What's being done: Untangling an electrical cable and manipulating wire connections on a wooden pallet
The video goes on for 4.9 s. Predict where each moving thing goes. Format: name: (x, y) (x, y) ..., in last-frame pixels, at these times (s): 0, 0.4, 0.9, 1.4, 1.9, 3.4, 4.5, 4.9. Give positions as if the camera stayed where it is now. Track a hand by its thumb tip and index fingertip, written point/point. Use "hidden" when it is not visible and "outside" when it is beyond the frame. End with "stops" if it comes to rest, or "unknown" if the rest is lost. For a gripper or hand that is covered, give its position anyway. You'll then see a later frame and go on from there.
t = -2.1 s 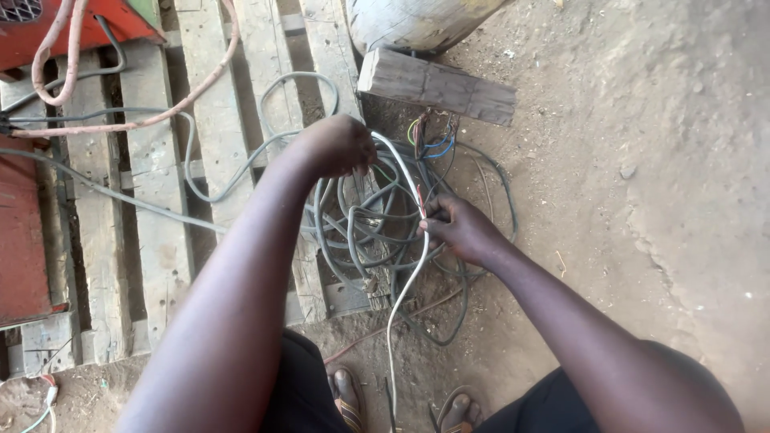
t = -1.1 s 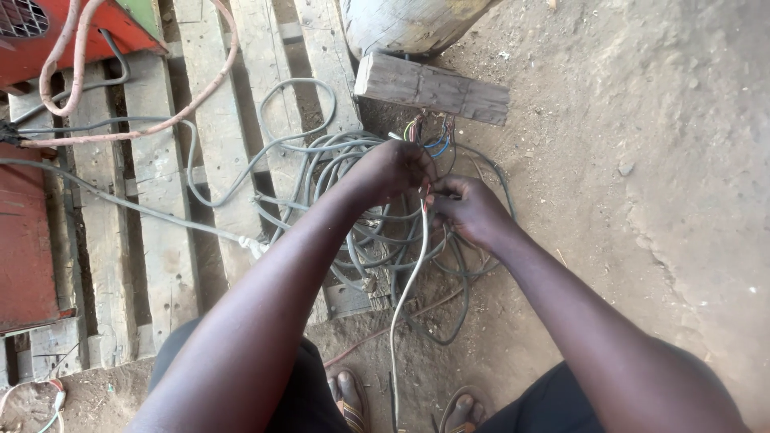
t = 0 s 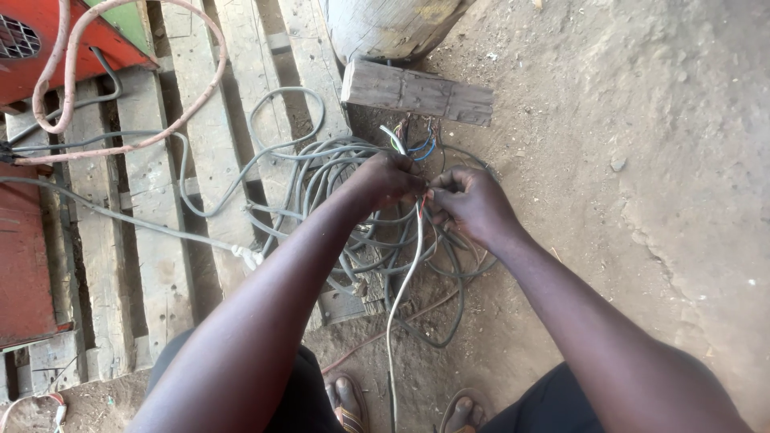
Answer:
left hand: (424, 188)/(421, 185) (429, 194)/(425, 190) (429, 190)/(426, 187) (427, 188)/(423, 191) (427, 188)/(428, 193) (429, 196)/(427, 196) (439, 201)/(430, 194) (432, 202)/(429, 194)
right hand: (430, 194)/(430, 189) (428, 193)/(431, 194) (436, 186)/(439, 186) (434, 190)/(431, 180) (430, 191)/(431, 187) (445, 184)/(443, 183) (443, 190)/(444, 185) (445, 192)/(442, 188)

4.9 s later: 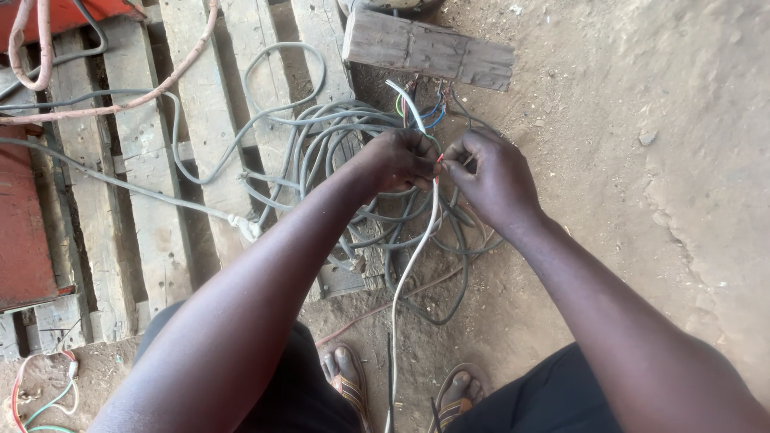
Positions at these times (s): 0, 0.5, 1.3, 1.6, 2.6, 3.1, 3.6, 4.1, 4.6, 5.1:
white electrical cable: (425, 238) (426, 240) (432, 242) (431, 242) (430, 243) (420, 240) (417, 240) (431, 240) (428, 243) (442, 240)
left hand: (439, 174)/(436, 165) (435, 175)/(435, 165) (440, 164)/(436, 161) (440, 158)/(437, 159) (442, 165)/(432, 169) (437, 154)/(439, 163) (428, 157)/(427, 160) (448, 170)/(453, 162) (439, 173)/(437, 171) (427, 173)/(423, 150)
right hand: (453, 165)/(450, 160) (452, 156)/(447, 152) (444, 161)/(443, 154) (447, 163)/(446, 155) (446, 164)/(444, 165) (445, 157)/(444, 158) (439, 163)/(438, 165) (453, 158)/(451, 161) (457, 158)/(456, 162) (472, 153)/(467, 152)

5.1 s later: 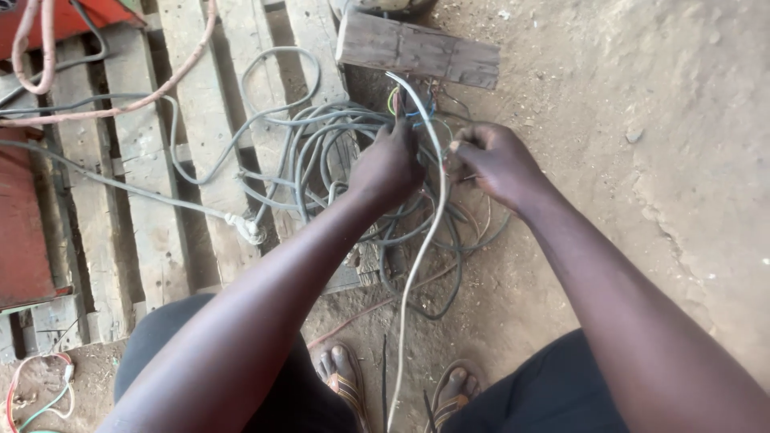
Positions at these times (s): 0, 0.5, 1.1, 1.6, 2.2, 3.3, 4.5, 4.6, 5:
white electrical cable: (431, 233) (430, 230) (412, 227) (420, 223) (433, 222) (406, 203) (426, 217) stops
left hand: (416, 169)/(412, 147) (440, 158)/(446, 152) (435, 136)/(424, 149) (429, 131)/(422, 140) (396, 133)/(398, 124) (407, 100)/(408, 107) (444, 143)/(449, 139) (443, 140)/(448, 135) (440, 138)/(441, 139)
right hand: (458, 148)/(454, 148) (447, 143)/(447, 152) (418, 167)/(424, 148) (431, 158)/(435, 149) (429, 150)/(430, 152) (403, 123)/(407, 114) (448, 150)/(452, 152) (451, 153)/(450, 152) (453, 146)/(449, 148)

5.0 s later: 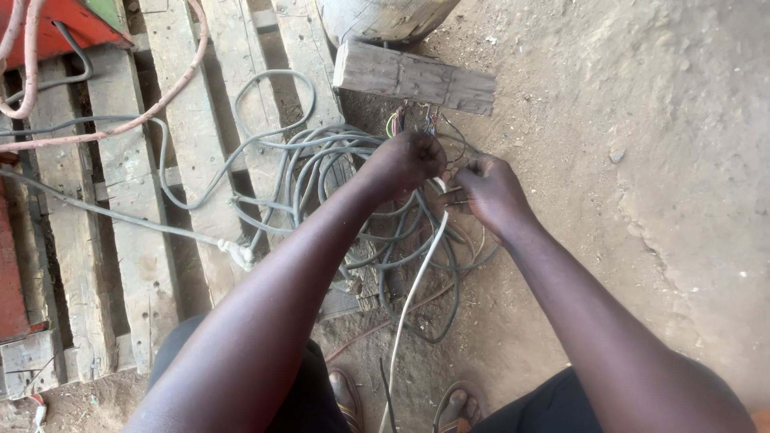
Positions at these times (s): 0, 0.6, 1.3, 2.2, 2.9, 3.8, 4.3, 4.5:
white electrical cable: (434, 244) (432, 248) (426, 250) (436, 250) (428, 246) (444, 251) (438, 238) (424, 228)
left hand: (441, 163)/(442, 164) (438, 167)/(433, 171) (427, 184)/(427, 178) (433, 169)/(432, 173) (432, 166)/(426, 169) (422, 153)/(423, 151) (409, 139)/(411, 142) (386, 120)/(385, 128)
right hand: (457, 173)/(452, 175) (447, 166)/(447, 168) (448, 166)/(446, 166) (460, 174)/(458, 173) (428, 180)/(428, 146) (428, 170)/(425, 164) (420, 159)/(422, 158) (413, 144)/(412, 147)

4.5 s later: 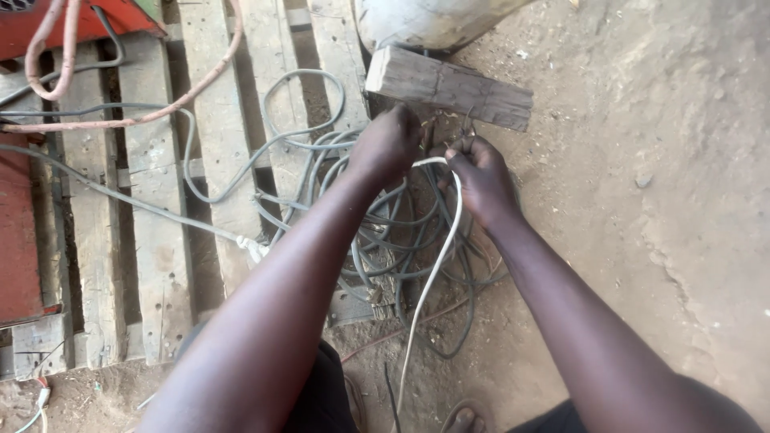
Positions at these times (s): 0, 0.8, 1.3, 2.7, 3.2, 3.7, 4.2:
white electrical cable: (449, 241) (447, 235) (435, 230) (430, 234) (428, 232) (428, 236) (431, 238)
left hand: (419, 128)/(416, 136) (420, 126)/(422, 119) (430, 127)/(435, 129) (437, 125)/(433, 120) (449, 110)/(443, 109) (439, 112)/(437, 116) (434, 125)/(436, 134)
right hand: (446, 155)/(445, 158) (451, 126)/(458, 128) (447, 125)/(446, 122) (438, 124)/(437, 121) (438, 121)/(436, 123) (432, 135)/(443, 123) (439, 135)/(444, 130)

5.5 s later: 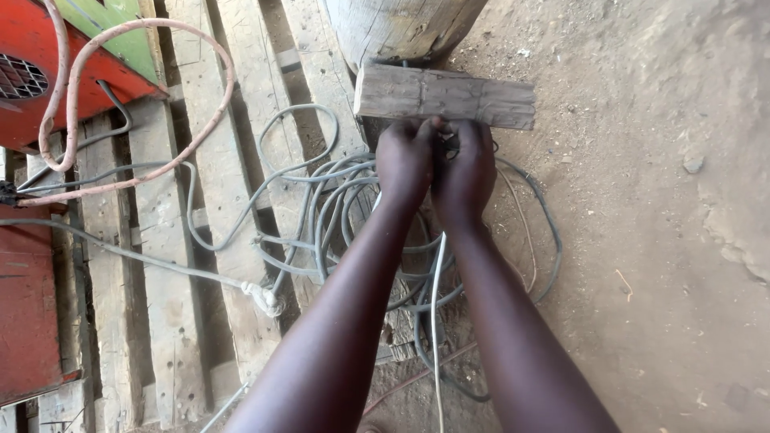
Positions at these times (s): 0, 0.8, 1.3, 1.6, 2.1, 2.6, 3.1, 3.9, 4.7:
white electrical cable: (439, 262) (438, 257) (433, 258) (425, 257) (425, 255) (423, 260) (425, 261) (431, 260) (430, 257)
left hand: (439, 117)/(438, 129) (443, 154)/(432, 143) (442, 148)/(430, 137) (439, 149)/(434, 141) (434, 147)/(434, 140) (430, 138)/(432, 134) (418, 139)/(424, 144) (433, 136)/(434, 134) (438, 140)/(436, 138)
right hand: (433, 128)/(443, 134) (436, 136)/(438, 135) (438, 138)/(437, 134) (439, 138)/(438, 133) (443, 139)/(444, 137) (437, 151)/(442, 135) (423, 141)/(431, 136) (434, 143)/(438, 140) (439, 141)/(434, 141)

